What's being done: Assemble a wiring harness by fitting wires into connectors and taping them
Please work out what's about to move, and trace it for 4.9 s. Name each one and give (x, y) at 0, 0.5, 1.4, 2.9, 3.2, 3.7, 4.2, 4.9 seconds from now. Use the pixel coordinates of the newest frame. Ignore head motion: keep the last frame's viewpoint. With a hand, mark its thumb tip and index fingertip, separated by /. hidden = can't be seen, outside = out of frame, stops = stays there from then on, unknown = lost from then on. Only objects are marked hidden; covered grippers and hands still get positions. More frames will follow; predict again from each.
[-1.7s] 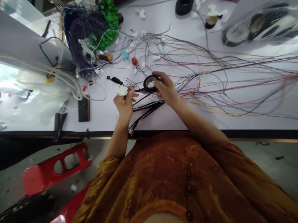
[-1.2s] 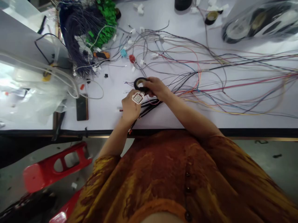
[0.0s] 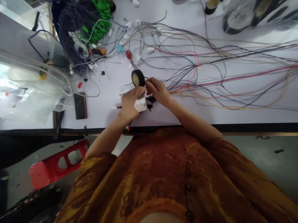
black tape roll: (138, 79) (150, 82) (140, 83) hidden (152, 83) (154, 90) (165, 97) (181, 107)
wiring harness with taped branches: (156, 99) (159, 97) (158, 98) (160, 97) (160, 100) (162, 102) (160, 98) (156, 103)
left hand: (145, 95)/(146, 92) (133, 84)/(134, 85) (148, 94)/(149, 91) (145, 85)/(142, 87) (149, 88)/(145, 89) (149, 91)/(144, 92) (147, 88)/(143, 89) (141, 85)/(142, 90)
right hand: (144, 81)/(146, 86) (151, 79)/(150, 74) (149, 84)/(148, 84) unknown

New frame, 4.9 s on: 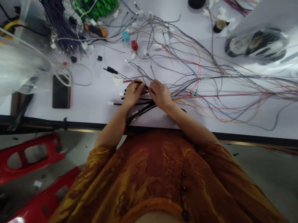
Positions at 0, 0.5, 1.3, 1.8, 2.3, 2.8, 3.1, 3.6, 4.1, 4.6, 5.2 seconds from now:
light blue connector: (126, 36) (126, 36) (126, 36) (126, 36) (126, 36) outside (130, 75) (132, 75) (122, 44) outside outside
wiring harness with taped branches: (156, 104) (155, 105) (156, 105) (155, 106) (162, 104) stops
left hand: (146, 82)/(145, 88) (142, 84)/(141, 91) (133, 97)/(140, 96) (147, 75)/(145, 83) (149, 77)/(147, 86) (142, 73)/(143, 77) (125, 63)/(132, 73) (128, 64)/(133, 68) (113, 30)/(122, 36) outside outside
right hand: (150, 89)/(147, 91) (148, 90)/(146, 88) (150, 95)/(148, 97) (153, 97)/(149, 99) (149, 24)/(146, 29) outside/(135, 3) (152, 61)/(152, 65) (203, 31)/(198, 31) (177, 55)/(174, 48) (186, 40)/(192, 35) (174, 83)/(172, 86)

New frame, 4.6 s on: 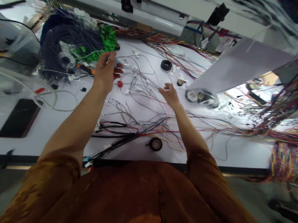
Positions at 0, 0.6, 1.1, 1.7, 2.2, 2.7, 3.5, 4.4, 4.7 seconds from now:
light blue connector: (115, 63) (113, 33) (89, 85) (115, 121) stops
left hand: (112, 56)/(115, 55) (103, 26)/(111, 29) (87, 81)/(95, 82) (113, 114)/(117, 121) (118, 116)/(120, 123) (112, 111)/(117, 119) stops
right hand: (157, 90)/(162, 86) (148, 118)/(147, 119) (177, 99)/(177, 102) (148, 104)/(148, 99) (130, 110)/(130, 111) (127, 112)/(129, 115) (130, 110)/(127, 109) (126, 117)/(125, 119) (124, 117)/(124, 118)

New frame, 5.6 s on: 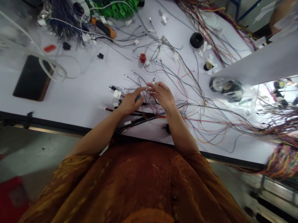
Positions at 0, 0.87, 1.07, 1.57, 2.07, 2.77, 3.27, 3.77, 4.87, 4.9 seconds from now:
light blue connector: (138, 98) (134, 90) (130, 88) (131, 87) (133, 90) (134, 91) (132, 91) (136, 96) (132, 92) (131, 92)
left hand: (143, 98)/(146, 89) (133, 83)/(136, 86) (127, 79)/(134, 84) (131, 83)/(135, 82) (132, 90)/(131, 87) (134, 86)/(134, 87) (140, 91)/(140, 88) (137, 93)/(139, 92) stops
right hand: (152, 83)/(156, 87) (155, 84)/(157, 89) (142, 88)/(145, 92) (144, 88)/(146, 91) (145, 89)/(146, 92) (140, 94)/(139, 97) (146, 89)/(146, 94) (157, 101)/(155, 102) (156, 92)/(152, 89) (158, 91)/(154, 87)

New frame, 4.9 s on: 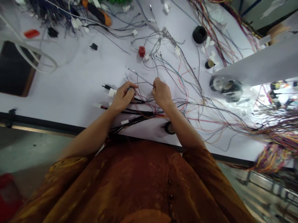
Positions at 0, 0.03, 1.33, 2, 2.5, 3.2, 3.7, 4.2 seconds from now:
wiring harness with taped branches: (155, 113) (155, 114) (148, 115) stops
left hand: (134, 90)/(137, 89) (134, 90)/(137, 89) (125, 78)/(131, 83) (125, 78)/(131, 82) (129, 83)/(134, 85) (123, 76)/(129, 83) (125, 78)/(130, 84) (130, 84)/(134, 87)
right hand: (155, 90)/(151, 86) (157, 89)/(153, 85) (137, 89)/(138, 93) (136, 88)/(138, 94) (135, 91)/(135, 94) (138, 92)/(139, 95) (138, 93)/(138, 97) (134, 92)/(135, 97)

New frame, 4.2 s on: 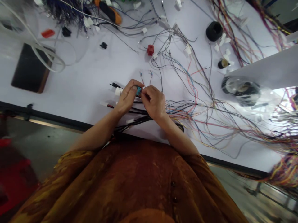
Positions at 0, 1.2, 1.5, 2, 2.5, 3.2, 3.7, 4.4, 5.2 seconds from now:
light blue connector: (139, 91) (129, 87) (130, 87) (133, 86) (134, 85) (137, 88) (141, 91) (130, 82) (132, 90)
wiring harness with taped branches: (152, 116) (161, 115) (161, 115) (160, 116) (153, 116) (153, 117) (154, 117) (154, 117) (163, 116)
left hand: (137, 84)/(141, 87) (130, 78)/(133, 78) (132, 80)/(134, 79) (131, 77)/(135, 81) (130, 74)/(138, 80) (133, 77)/(140, 83) (139, 83)/(144, 85) (126, 72)/(131, 76) (140, 82)/(136, 81)
right hand: (141, 92)/(142, 97) (159, 98)/(159, 101) (160, 97)/(156, 99) (155, 93)/(153, 91) (146, 94)/(146, 97) (145, 92)/(145, 96) (145, 91)/(144, 96) (142, 96)/(142, 101) (206, 113)/(201, 111)

